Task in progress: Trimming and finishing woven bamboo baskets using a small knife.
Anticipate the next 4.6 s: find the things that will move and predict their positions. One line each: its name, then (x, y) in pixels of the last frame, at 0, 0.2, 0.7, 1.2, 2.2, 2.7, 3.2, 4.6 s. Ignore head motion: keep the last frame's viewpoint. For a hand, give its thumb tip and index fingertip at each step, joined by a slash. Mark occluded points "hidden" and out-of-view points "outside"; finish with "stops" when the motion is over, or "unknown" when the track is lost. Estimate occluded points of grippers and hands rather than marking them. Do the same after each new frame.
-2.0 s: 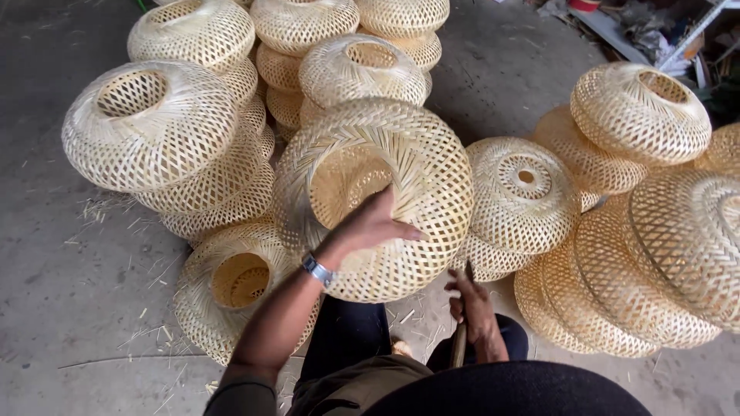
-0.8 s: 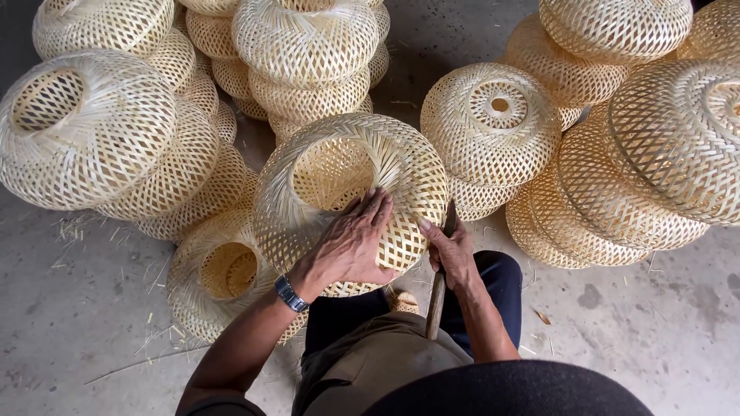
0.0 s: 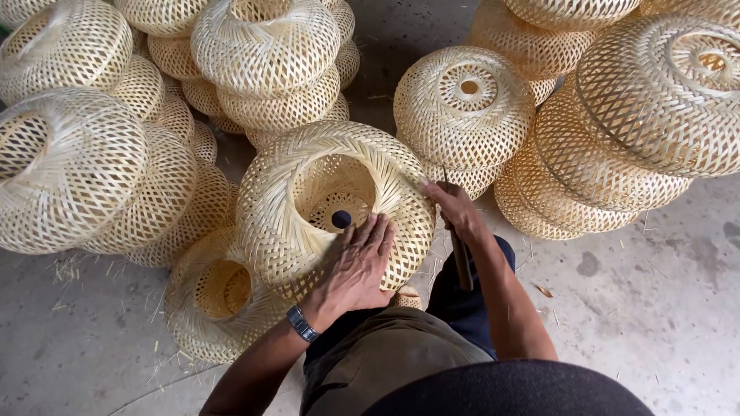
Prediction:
round woven bamboo basket: (336, 211) (337, 208) (326, 208) (313, 185) (302, 185) (303, 202) (314, 203) (292, 212)
wooden-handled knife: (456, 235) (457, 227) (435, 262) (409, 246) (396, 244) (435, 242) (426, 261) (440, 278)
left hand: (394, 295)/(386, 224) (395, 296)/(387, 225) (369, 269)/(348, 189) (339, 255)/(287, 168) (235, 226)/(240, 197) (214, 262)/(227, 235) (220, 269)/(244, 242) (355, 292)/(321, 234)
right hand: (432, 182)/(432, 193) (412, 190)/(422, 190) (439, 201)/(408, 223) (400, 211)/(385, 184) (347, 247)/(355, 194) (395, 206)/(421, 176) (407, 225)/(406, 216) (432, 226)/(432, 204)

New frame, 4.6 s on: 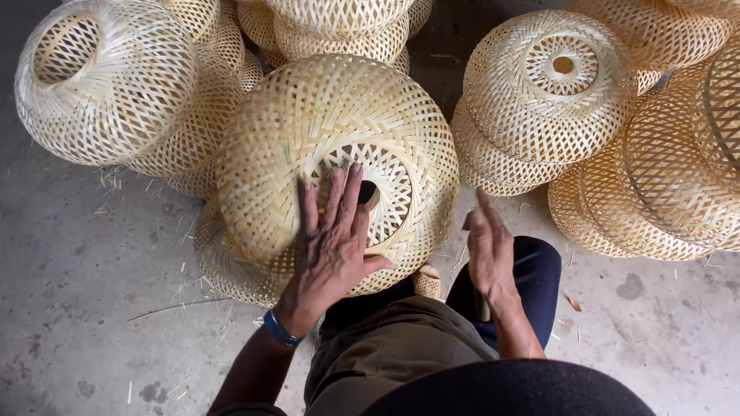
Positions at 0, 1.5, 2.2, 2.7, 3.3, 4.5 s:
round woven bamboo basket: (338, 173) (337, 172) (343, 174) (343, 175) (351, 174) (396, 176)
wooden-handled knife: (480, 272) (472, 247) (462, 242) (457, 245) (498, 232) (560, 237)
left hand: (390, 270)/(364, 203) (406, 274)/(377, 216) (405, 278)/(384, 220) (404, 278)/(381, 221) (404, 288)/(386, 226) (426, 283)/(406, 225)
right hand: (484, 216)/(487, 191) (433, 224)/(460, 172) (400, 229)/(414, 169) (394, 229)/(388, 188) (473, 188)/(501, 153) (470, 222)/(479, 162)

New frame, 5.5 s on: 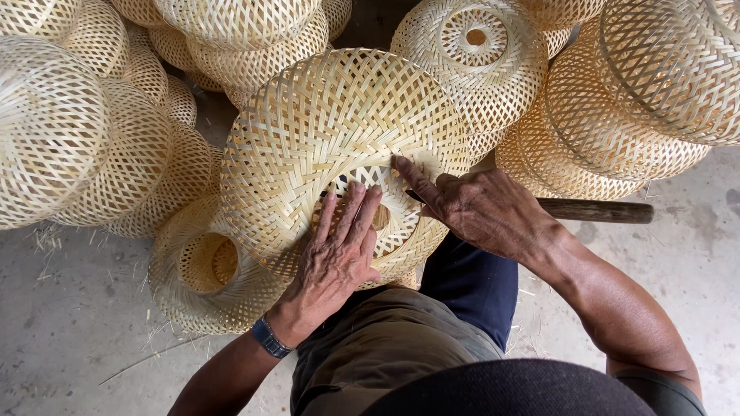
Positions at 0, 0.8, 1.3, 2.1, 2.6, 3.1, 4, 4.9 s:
round woven bamboo basket: (345, 168) (332, 167) (317, 163) (295, 156) (308, 130) (306, 134) (318, 129) (347, 153)
wooden-handled knife: (530, 207) (459, 255) (457, 264) (429, 253) (439, 231) (433, 229) (470, 222) (485, 199)
left hand: (382, 279)/(365, 218) (377, 274)/(352, 231) (356, 268)/(322, 213) (316, 204)/(269, 186) (312, 213)/(267, 186) (294, 193)/(267, 176) (320, 204)/(280, 194) (329, 196)/(292, 183)
right hand: (422, 215)/(401, 159) (401, 248)/(377, 225) (445, 209)/(431, 218) (417, 213)/(409, 208) (421, 207)/(425, 176) (387, 242)/(415, 167) (431, 195)/(434, 178) (452, 212)/(428, 180)

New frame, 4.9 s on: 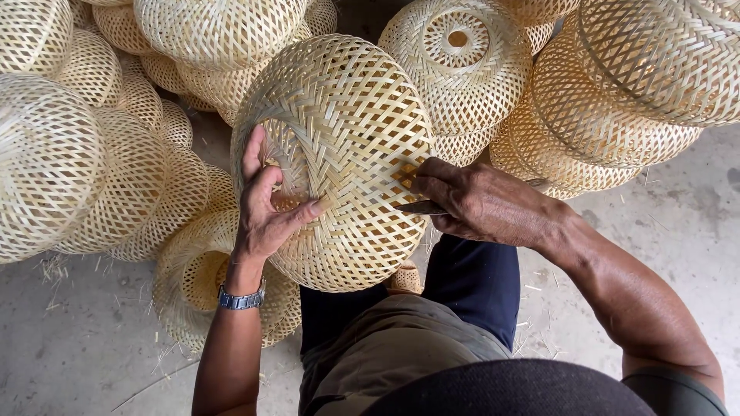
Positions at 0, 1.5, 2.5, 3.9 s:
round woven bamboo basket: (333, 162) (335, 132) (330, 120) (336, 113)
wooden-handled knife: (472, 196) (455, 215) (494, 234) (485, 253)
left hand: (320, 205)/(283, 195) (315, 190)/(296, 158) (353, 181)/(312, 176) (336, 171)/(305, 163)
right hand: (441, 212)/(414, 182) (434, 187)/(438, 152) (419, 214)/(403, 171) (473, 212)/(463, 197)

